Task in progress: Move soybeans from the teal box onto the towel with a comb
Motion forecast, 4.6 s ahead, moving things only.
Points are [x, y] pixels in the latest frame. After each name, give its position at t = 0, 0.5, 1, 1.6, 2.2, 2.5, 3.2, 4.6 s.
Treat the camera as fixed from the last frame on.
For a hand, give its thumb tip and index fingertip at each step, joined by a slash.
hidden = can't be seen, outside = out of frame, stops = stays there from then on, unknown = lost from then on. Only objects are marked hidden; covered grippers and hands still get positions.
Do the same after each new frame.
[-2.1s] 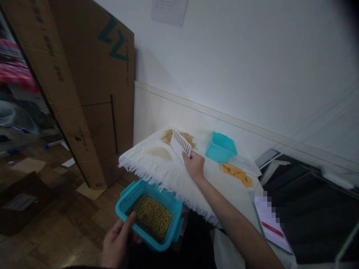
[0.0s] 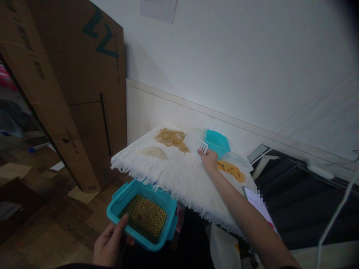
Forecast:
white plastic comb: [196, 144] [196, 145] [194, 146] [194, 148] [180, 141] [180, 142] [183, 147] [189, 147]
right hand: [198, 150]/[199, 150] [199, 149]/[201, 148] [200, 150]/[201, 149] [202, 150]/[199, 145] [190, 139]/[187, 137] [191, 139]/[186, 139] [197, 147]/[192, 149] [199, 148]/[194, 146]

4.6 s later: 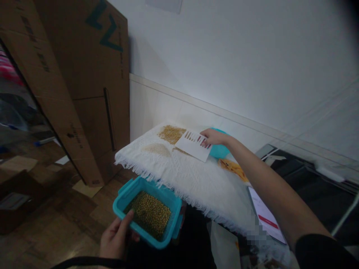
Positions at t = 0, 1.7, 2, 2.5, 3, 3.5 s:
teal box with soybeans: [149, 211] [153, 214] [153, 214] [157, 218] [157, 216] [155, 215]
white plastic comb: [194, 145] [200, 151] [198, 157] [207, 158] [202, 147] [199, 148]
left hand: [134, 212]/[133, 227] [141, 214]/[138, 227] [140, 214]/[138, 228] [144, 215]/[140, 228] [141, 214]/[140, 232] [140, 214]/[138, 229]
right hand: [203, 146]/[199, 144] [209, 157]/[205, 148] [209, 163]/[203, 153] [212, 160]/[212, 163] [206, 146]/[208, 149] [205, 149]/[205, 150]

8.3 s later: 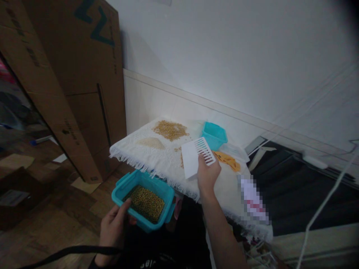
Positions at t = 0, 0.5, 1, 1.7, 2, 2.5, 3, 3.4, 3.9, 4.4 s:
teal box with soybeans: hidden [142, 199] [151, 204] [163, 210] [166, 213] [167, 213] [166, 213] stops
white plastic comb: [197, 156] [188, 154] [202, 144] [210, 151] [224, 176] [205, 172] [206, 174] [210, 174] [213, 185] [204, 188]
right hand: [200, 154]/[202, 149] [192, 154]/[196, 147] [206, 144]/[205, 142] [213, 152]/[214, 152] [232, 178]/[236, 182] [211, 180]/[211, 180] [212, 180]/[213, 181] [216, 179]/[218, 182] [218, 193]/[221, 195] [211, 197]/[214, 197]

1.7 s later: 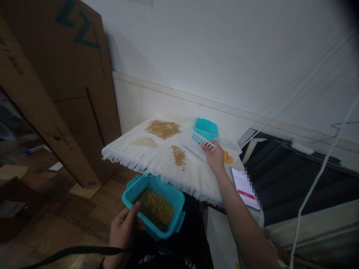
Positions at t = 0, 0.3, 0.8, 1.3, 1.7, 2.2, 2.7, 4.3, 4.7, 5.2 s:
white plastic comb: [199, 146] [212, 168] [193, 166] [194, 167] [197, 167] [200, 177] [191, 181] [197, 174] [192, 173] [192, 179]
right hand: [202, 146]/[203, 146] [219, 169]/[223, 173] [198, 172]/[200, 172] [199, 172]/[202, 174] [202, 171]/[206, 174] [204, 183]/[209, 186] [196, 187]/[202, 188] [202, 180]/[207, 182] [197, 181]/[200, 181] [197, 185]/[202, 186]

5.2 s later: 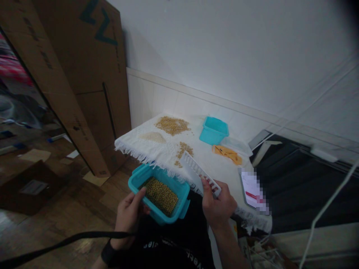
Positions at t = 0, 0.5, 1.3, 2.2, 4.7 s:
white plastic comb: [199, 174] [198, 177] [200, 167] [200, 165] [198, 161]
right hand: [204, 180]/[209, 182] [203, 183]/[208, 185] [206, 172]/[211, 175] [206, 172]/[211, 175] [204, 163]/[209, 166]

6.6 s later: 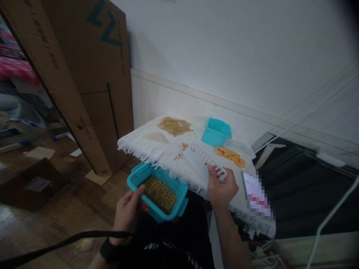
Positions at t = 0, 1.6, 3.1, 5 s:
white plastic comb: [204, 162] [194, 158] [218, 157] [210, 170]
right hand: [209, 165]/[212, 170] [199, 162]/[199, 164] [224, 158]/[225, 158] [216, 173]/[216, 173]

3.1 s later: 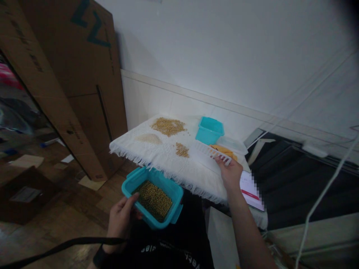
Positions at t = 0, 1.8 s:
white plastic comb: [210, 155] [202, 168]
right hand: [216, 156]/[217, 156] [207, 171]/[208, 171]

